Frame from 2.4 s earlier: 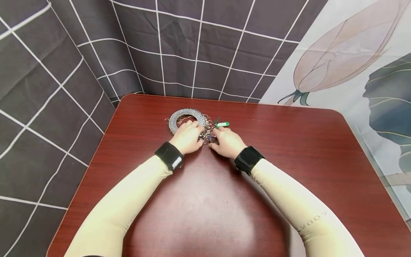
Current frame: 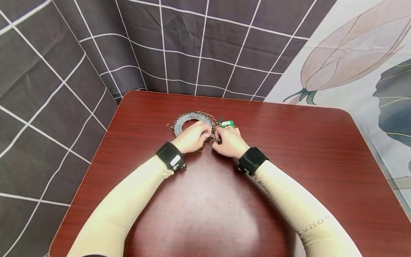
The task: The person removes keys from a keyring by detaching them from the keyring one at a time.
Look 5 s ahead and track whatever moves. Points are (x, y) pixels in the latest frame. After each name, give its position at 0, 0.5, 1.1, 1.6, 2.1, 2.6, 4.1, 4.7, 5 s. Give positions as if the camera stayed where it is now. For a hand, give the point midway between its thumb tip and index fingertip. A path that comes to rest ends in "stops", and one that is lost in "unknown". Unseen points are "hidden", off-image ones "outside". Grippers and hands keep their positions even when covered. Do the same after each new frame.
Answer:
left hand: (210, 135) (208, 135) (211, 137) (214, 144) (212, 140) (212, 136) stops

